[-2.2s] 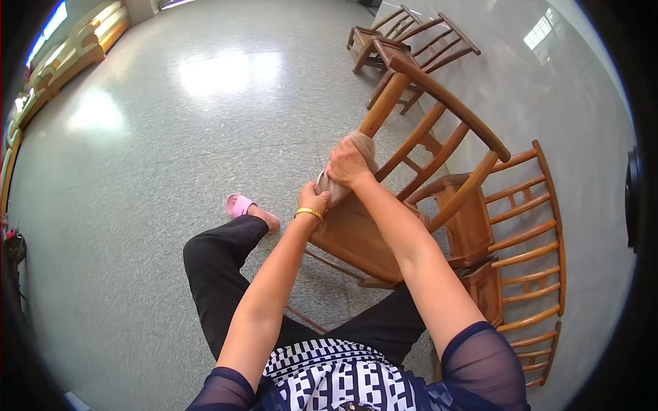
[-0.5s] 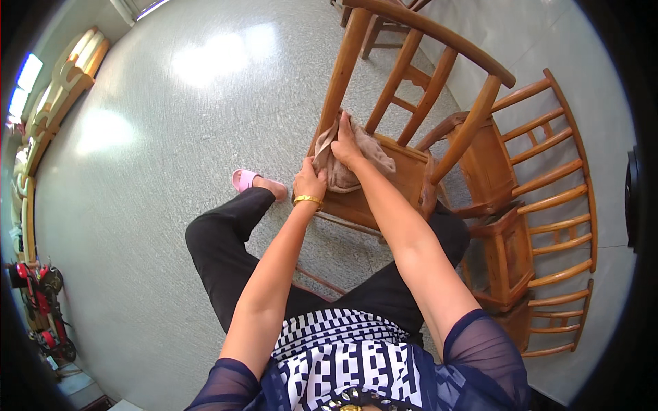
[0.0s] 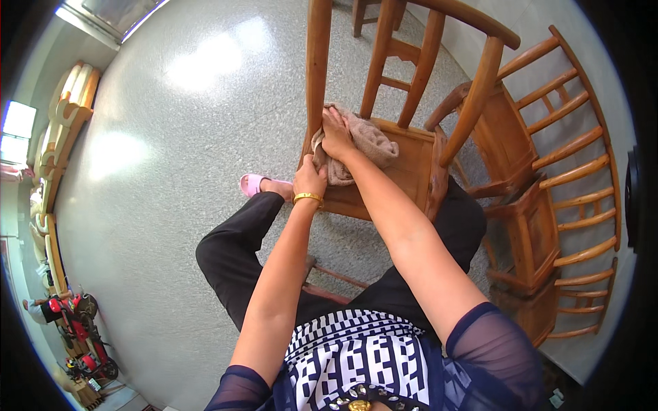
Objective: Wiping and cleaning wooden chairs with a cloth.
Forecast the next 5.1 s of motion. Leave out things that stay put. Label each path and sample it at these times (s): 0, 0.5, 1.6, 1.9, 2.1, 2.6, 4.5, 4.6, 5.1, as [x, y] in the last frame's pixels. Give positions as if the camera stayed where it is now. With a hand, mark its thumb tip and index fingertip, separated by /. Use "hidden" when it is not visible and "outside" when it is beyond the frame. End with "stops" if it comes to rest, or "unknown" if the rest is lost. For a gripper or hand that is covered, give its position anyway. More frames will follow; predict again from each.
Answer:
beige cleaning cloth: [362, 143] [366, 157] [365, 167] [366, 166] [365, 166] [370, 164] [343, 177] [347, 176] [362, 181]
left hand: [324, 165]/[312, 160] [335, 185]/[325, 180] [343, 198]/[333, 197] [340, 198]/[328, 195] [339, 198]/[327, 194] [341, 197]/[330, 195] [322, 216]/[326, 212] [324, 218]/[331, 215] [347, 222]/[356, 222]
right hand: [325, 131]/[317, 110] [333, 147]/[322, 131] [327, 170]/[309, 154] [323, 171]/[308, 153] [324, 171]/[310, 151] [334, 165]/[325, 142] [303, 203]/[294, 204] [308, 210]/[297, 212] [333, 226]/[326, 225]

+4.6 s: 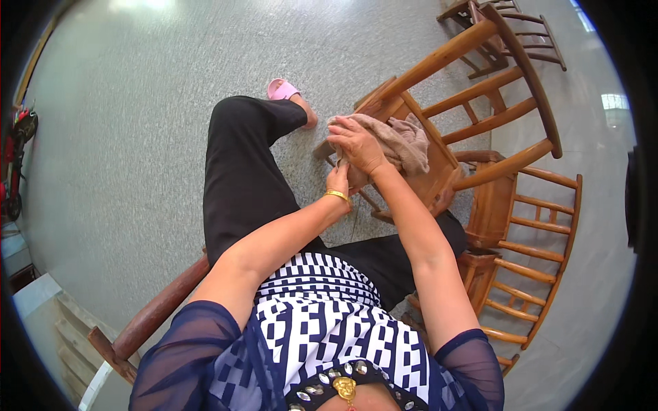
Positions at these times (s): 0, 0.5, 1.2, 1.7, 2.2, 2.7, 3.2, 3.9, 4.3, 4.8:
beige cleaning cloth: [393, 141] [399, 154] [397, 155] [401, 158] [422, 185] [441, 164] [402, 140] [402, 144] [393, 136] [394, 134]
left hand: [346, 160]/[348, 162] [360, 176]/[364, 182] [351, 167]/[362, 170] [357, 170]/[363, 172] [410, 198]/[409, 193] [438, 107]/[436, 79] [349, 121]/[343, 109] stops
right hand: [342, 143]/[333, 137] [353, 170]/[347, 166] [351, 160]/[346, 152] [362, 168]/[352, 160] [444, 195]/[447, 186] [504, 171]/[496, 161] [368, 153]/[367, 144] [368, 151]/[368, 148] [360, 142]/[356, 134] [359, 153]/[352, 147]

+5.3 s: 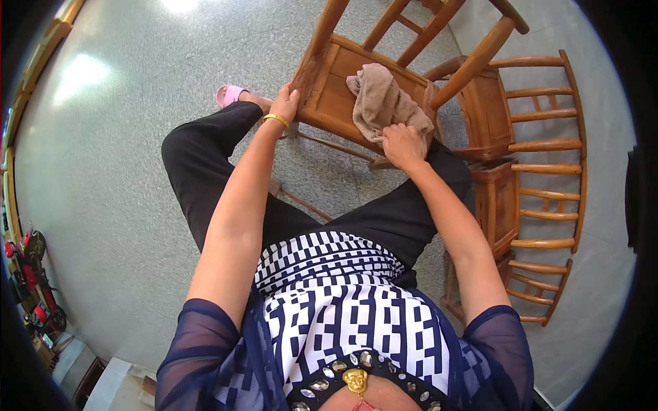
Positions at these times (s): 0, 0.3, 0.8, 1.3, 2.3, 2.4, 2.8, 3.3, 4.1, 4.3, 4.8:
beige cleaning cloth: [386, 106] [384, 106] [377, 101] [416, 97] [374, 107] [373, 107] [376, 111] [381, 112] [365, 112] [359, 118] [366, 110]
left hand: [296, 90]/[288, 82] [300, 90]/[292, 82] [287, 93]/[282, 88] [293, 100]/[287, 91] [290, 105]/[281, 95] [290, 105]/[283, 97] [292, 105]/[285, 96] [293, 91]/[276, 87] [307, 93]/[289, 90] [306, 92]/[288, 91] [304, 92]/[288, 96]
right hand: [384, 139]/[384, 137] [346, 115]/[347, 113] [346, 119]/[347, 115] [404, 122]/[405, 120] [409, 88]/[413, 86] [408, 88]/[410, 88] [409, 110]/[411, 106] [411, 108]/[415, 107] [387, 74]/[385, 75] [357, 67]/[356, 69] [391, 79]/[388, 79]

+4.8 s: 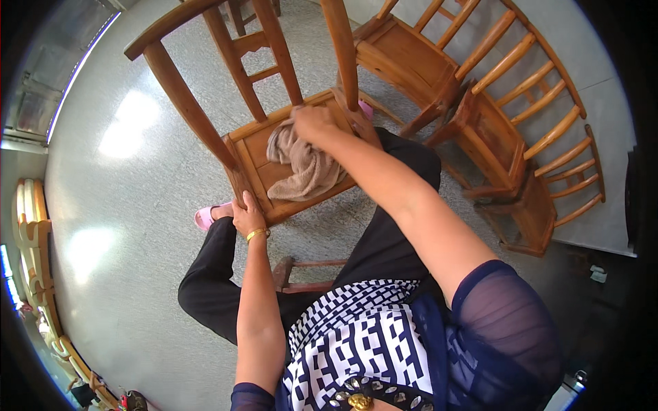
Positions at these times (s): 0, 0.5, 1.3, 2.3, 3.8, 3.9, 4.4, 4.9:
beige cleaning cloth: [304, 162] [320, 156] [320, 151] [344, 135] [316, 116] [316, 116] [314, 134] [295, 156]
wooden chair with slatted back: [281, 115] [285, 110] [272, 121] [281, 119] [249, 125] [248, 124] [254, 132] [253, 134]
left hand: [246, 190]/[241, 197] [252, 184]/[244, 193] [250, 194]/[245, 200] [260, 186]/[254, 191] [260, 190]/[256, 200] [262, 192]/[258, 201] [272, 201]/[266, 211] [272, 205]/[266, 215]
right hand: [302, 120]/[302, 120] [345, 133]/[348, 134] [349, 101]/[357, 98] [366, 115]/[375, 109] [343, 101]/[352, 92] [345, 102]/[354, 94] [349, 118]/[356, 110] [321, 154]/[330, 148]

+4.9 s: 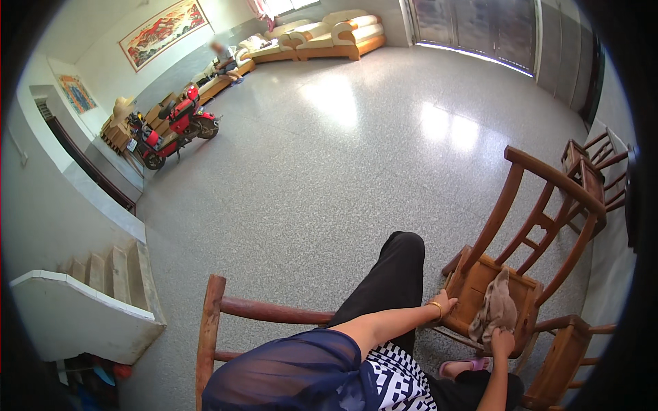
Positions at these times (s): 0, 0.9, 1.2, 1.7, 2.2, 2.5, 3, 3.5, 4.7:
beige cleaning cloth: [496, 308] [492, 297] [497, 301] [486, 293] [477, 282] [488, 278] stops
right hand: [500, 328]/[501, 334] [504, 322]/[512, 319] [512, 325]/[519, 322] [492, 313]/[498, 316] [472, 295]/[469, 297] [486, 287]/[488, 290] [486, 290]/[491, 295] [486, 293]/[489, 290] [486, 292]/[489, 289]

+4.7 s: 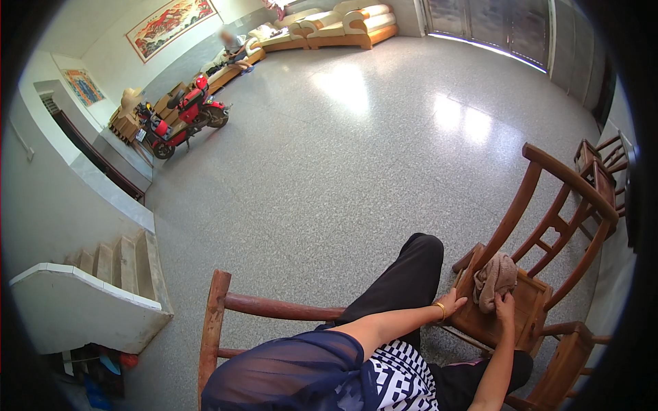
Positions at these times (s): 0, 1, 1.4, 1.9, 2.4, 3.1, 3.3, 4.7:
beige cleaning cloth: [497, 278] [514, 300] [520, 295] [520, 294] [531, 305] [531, 305] [531, 303] [508, 297]
right hand: [496, 293]/[499, 290] [541, 295]/[547, 289] [497, 290]/[498, 281] [494, 294]/[498, 282] [505, 302]/[512, 295] [509, 303]/[513, 294] [511, 297]/[513, 286] [483, 297]/[478, 285]

